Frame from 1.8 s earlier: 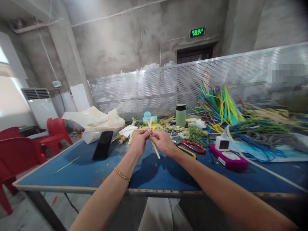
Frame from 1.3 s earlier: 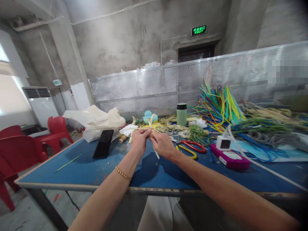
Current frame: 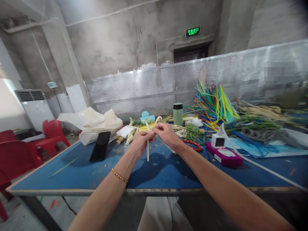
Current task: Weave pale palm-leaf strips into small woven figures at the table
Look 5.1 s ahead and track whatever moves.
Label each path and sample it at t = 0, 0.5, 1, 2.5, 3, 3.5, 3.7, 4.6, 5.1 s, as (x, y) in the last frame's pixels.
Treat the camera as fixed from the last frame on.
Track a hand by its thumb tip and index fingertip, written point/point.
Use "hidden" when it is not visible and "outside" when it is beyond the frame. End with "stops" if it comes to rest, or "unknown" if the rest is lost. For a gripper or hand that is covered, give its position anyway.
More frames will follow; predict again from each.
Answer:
left hand: (156, 133)/(156, 136) (156, 134)/(156, 136) (151, 130)/(153, 133) (153, 132)/(152, 135) (154, 134)/(153, 138) (152, 131)/(151, 134) (150, 130)/(148, 132) (152, 129)/(151, 131) (151, 129)/(151, 131)
right hand: (153, 128)/(155, 133) (154, 129)/(157, 134) (152, 130)/(154, 135) (154, 129)/(153, 130) (154, 132)/(154, 134) (156, 127)/(155, 129) (151, 134)/(153, 138) (149, 137)/(150, 141) (145, 137)/(149, 143)

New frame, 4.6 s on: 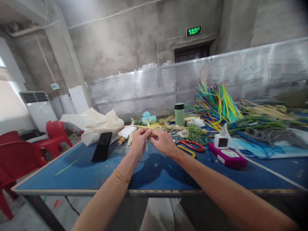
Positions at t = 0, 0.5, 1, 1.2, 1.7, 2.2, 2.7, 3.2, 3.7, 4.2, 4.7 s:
pale palm-leaf strip weaving: (150, 130) (150, 130) (150, 130) (149, 130) (150, 131) (151, 128) (150, 130) (151, 129) (156, 132) stops
left hand: (153, 130)/(153, 131) (153, 130)/(153, 131) (152, 129)/(152, 131) (152, 129)/(152, 131) (152, 130)/(152, 133) (152, 129)/(152, 132) (150, 129)/(151, 131) (153, 130)/(152, 134) (159, 132)/(161, 139) (162, 136)/(162, 139) (161, 137)/(163, 139)
right hand: (151, 137)/(152, 142) (147, 138)/(151, 143) (150, 138)/(152, 143) (149, 139)/(151, 145) (148, 142)/(149, 146) (156, 128)/(157, 131) (151, 134)/(153, 139) (154, 128)/(157, 135) (156, 128)/(160, 132) stops

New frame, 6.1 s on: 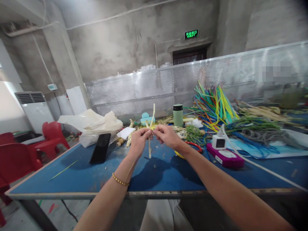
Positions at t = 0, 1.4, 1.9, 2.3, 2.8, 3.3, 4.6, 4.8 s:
left hand: (153, 131)/(153, 134) (159, 138)/(161, 142) (154, 133)/(154, 131) (153, 132)/(153, 132) (151, 129)/(153, 135) (150, 131)/(152, 136) (154, 137)/(157, 137) (155, 138)/(158, 138)
right hand: (153, 131)/(157, 136) (154, 129)/(154, 133) (154, 130)/(154, 132) (155, 130)/(155, 131) (154, 133)/(155, 134) (151, 139)/(148, 139) (154, 130)/(153, 131) (155, 129)/(155, 132)

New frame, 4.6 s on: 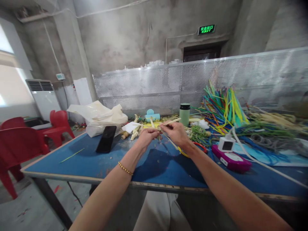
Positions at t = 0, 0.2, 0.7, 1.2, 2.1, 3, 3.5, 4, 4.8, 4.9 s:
right hand: (161, 126)/(160, 127) (162, 126)/(162, 128) (162, 127)/(162, 129) (163, 125)/(163, 131) (164, 124)/(164, 130) (165, 126)/(165, 129) (163, 130)/(158, 130) (160, 126)/(160, 130) (169, 121)/(165, 122) (169, 121)/(166, 121)

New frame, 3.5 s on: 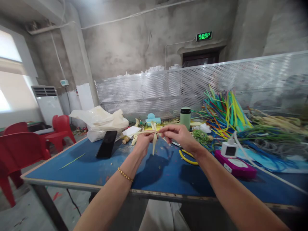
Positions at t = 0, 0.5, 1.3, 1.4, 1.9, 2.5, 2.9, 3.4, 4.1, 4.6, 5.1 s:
pale palm-leaf strip weaving: (155, 133) (161, 134) (162, 133) (162, 133) (161, 132) (159, 132) (160, 132) (162, 132) (162, 133) (162, 133) (164, 131)
left hand: (159, 136)/(160, 136) (160, 139)/(161, 142) (164, 134)/(163, 136) (164, 134)/(163, 136) (160, 135)/(164, 135) (159, 135)/(162, 137) (159, 135)/(163, 137) (159, 136)/(163, 137) (160, 137)/(164, 138) (161, 135)/(162, 139) (160, 140)/(163, 134)
right hand: (164, 135)/(159, 135) (160, 131)/(160, 135) (169, 126)/(165, 127) (170, 126)/(166, 126) (165, 131)/(163, 131) (162, 133)/(161, 132) (164, 133)/(162, 132) (167, 127)/(165, 129) (165, 132)/(165, 134) (165, 133)/(164, 134) (166, 132)/(168, 134)

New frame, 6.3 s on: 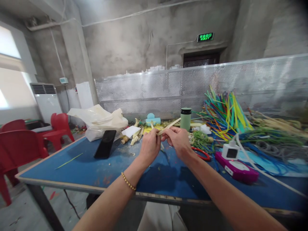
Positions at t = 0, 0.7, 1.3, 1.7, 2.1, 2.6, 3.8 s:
left hand: (158, 136)/(159, 136) (154, 130)/(158, 132) (158, 131)/(160, 132) (162, 133)/(162, 132) (158, 132)/(160, 132) (156, 132)/(157, 130) (162, 136)/(164, 138)

